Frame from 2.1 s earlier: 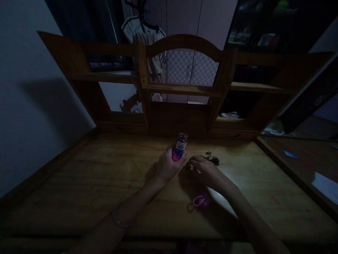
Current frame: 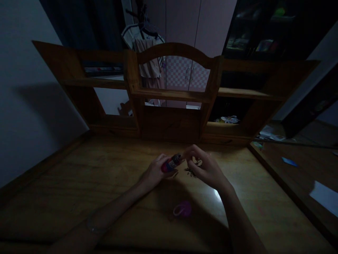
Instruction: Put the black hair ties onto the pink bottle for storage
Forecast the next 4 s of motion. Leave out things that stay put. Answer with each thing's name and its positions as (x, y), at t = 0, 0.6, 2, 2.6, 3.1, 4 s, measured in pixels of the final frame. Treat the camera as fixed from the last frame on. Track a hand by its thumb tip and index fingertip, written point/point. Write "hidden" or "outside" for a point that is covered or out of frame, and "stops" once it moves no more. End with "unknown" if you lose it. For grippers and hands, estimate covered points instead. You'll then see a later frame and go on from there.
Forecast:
small pink bottle with blue label: (172, 163) (170, 157) (172, 162) (170, 160) (171, 163) (166, 153)
small bunch of black hair ties: hidden (192, 168) (176, 152) (173, 151) (172, 156) hidden
left hand: (177, 171)/(175, 161) (174, 165)/(170, 159) (177, 171)/(174, 163) (176, 169)/(174, 162) (177, 171)/(175, 162) (173, 161)/(170, 156)
right hand: (190, 161)/(185, 158) (198, 172)/(191, 168) (177, 153)/(176, 158) (179, 150)/(177, 152) (176, 155)/(176, 157) (181, 176)/(179, 169)

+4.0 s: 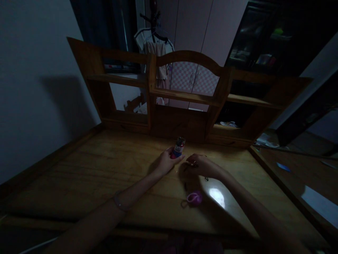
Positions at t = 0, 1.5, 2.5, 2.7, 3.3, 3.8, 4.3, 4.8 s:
small pink bottle with blue label: (178, 148) (182, 155) (180, 149) (179, 148) (184, 151) (185, 158) stops
black hair tie: (185, 186) (185, 186) (185, 186) (185, 184) (201, 156) (192, 150) hidden hidden
left hand: (185, 156)/(180, 152) (188, 163)/(184, 157) (185, 157)/(181, 152) (186, 156)/(182, 153) (190, 165)/(187, 155) (191, 169)/(188, 158) stops
right hand: (191, 170)/(188, 164) (196, 150)/(188, 152) (197, 169)/(191, 167) (193, 187)/(185, 189) (204, 161)/(202, 160) (194, 152)/(193, 152) (207, 165)/(202, 154) (208, 169)/(205, 167)

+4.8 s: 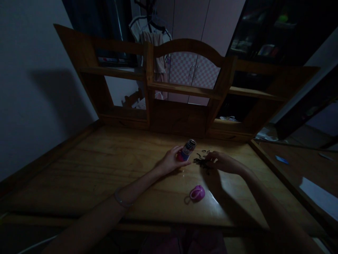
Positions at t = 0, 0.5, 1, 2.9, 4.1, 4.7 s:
small pink bottle with blue label: (186, 151) (187, 152) (187, 152) (186, 154) (185, 147) (174, 139)
left hand: (192, 163)/(189, 151) (192, 165)/(189, 153) (192, 165)/(189, 153) (192, 164)/(188, 153) (191, 159)/(189, 151) (182, 146)/(176, 141)
right hand: (208, 164)/(206, 161) (211, 169)/(207, 166) (210, 163)/(208, 162) (197, 149)/(198, 152) (201, 138)/(191, 138) (194, 155)/(192, 155)

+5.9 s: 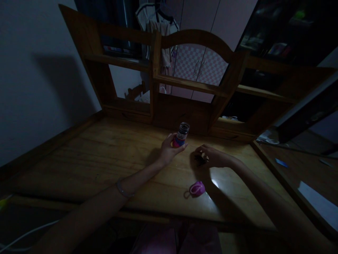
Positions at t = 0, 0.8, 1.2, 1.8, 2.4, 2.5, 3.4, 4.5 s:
small pink bottle with blue label: (181, 135) (184, 138) (188, 143) (186, 144) (187, 145) (188, 145) (186, 142) (189, 143)
bunch of black hair ties: (201, 159) (202, 159) (203, 132) (192, 131) (194, 136) hidden hidden hidden
left hand: (187, 144)/(182, 137) (189, 148)/(184, 140) (192, 154)/(189, 145) (193, 154)/(188, 146) (193, 155)/(190, 146) (193, 156)/(190, 146) (193, 153)/(189, 145) (189, 155)/(189, 146)
right hand: (203, 168)/(197, 152) (206, 161)/(203, 159) (206, 134)/(203, 130) (196, 134)/(192, 130) (196, 135)/(196, 137) (197, 137)/(195, 141) (199, 124)/(193, 128) (186, 156)/(183, 158)

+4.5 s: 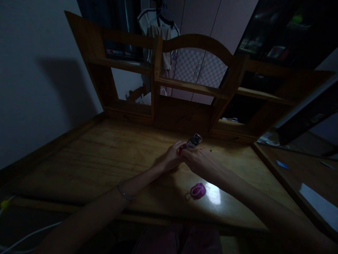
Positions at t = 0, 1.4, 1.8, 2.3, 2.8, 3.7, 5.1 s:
small pink bottle with blue label: (190, 145) (189, 147) (190, 147) (190, 147) stops
small bunch of black hair ties: hidden (209, 165) (208, 164) (207, 163) (212, 139) (201, 144) (199, 140)
left hand: (190, 157)/(190, 148) (195, 158)/(190, 149) (195, 159)/(191, 149) (195, 159)/(191, 149) (195, 160)/(192, 150) stops
right hand: (187, 158)/(184, 160) (207, 157)/(209, 162) (211, 172)/(203, 154) (208, 168)/(205, 165) (213, 141)/(212, 137) (205, 142)/(200, 146) (205, 140)/(202, 136)

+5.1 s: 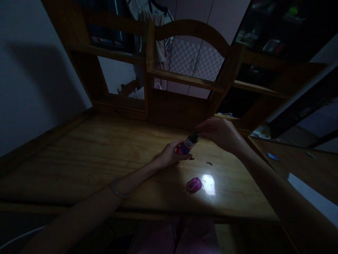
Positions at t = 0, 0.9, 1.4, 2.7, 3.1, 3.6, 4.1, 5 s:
small pink bottle with blue label: (187, 144) (184, 144) (185, 141) (182, 138) (183, 138) (183, 139) (184, 141) (188, 148)
black hair tie: (210, 163) (210, 163) (210, 163) (210, 163) (210, 163) (208, 162) (207, 161) (199, 139)
left hand: (192, 156)/(189, 146) (190, 153)/(186, 144) (191, 152)/(186, 144) (189, 150)/(184, 140) (188, 149)/(184, 141) (189, 149)/(185, 142) (190, 151)/(186, 142) (191, 159)/(190, 147)
right hand: (200, 134)/(198, 130) (196, 135)/(191, 137) (204, 126)/(193, 121) (194, 161)/(189, 158) (202, 158)/(198, 157) (213, 165)/(208, 163) (212, 164)/(209, 162) (201, 140)/(201, 138)

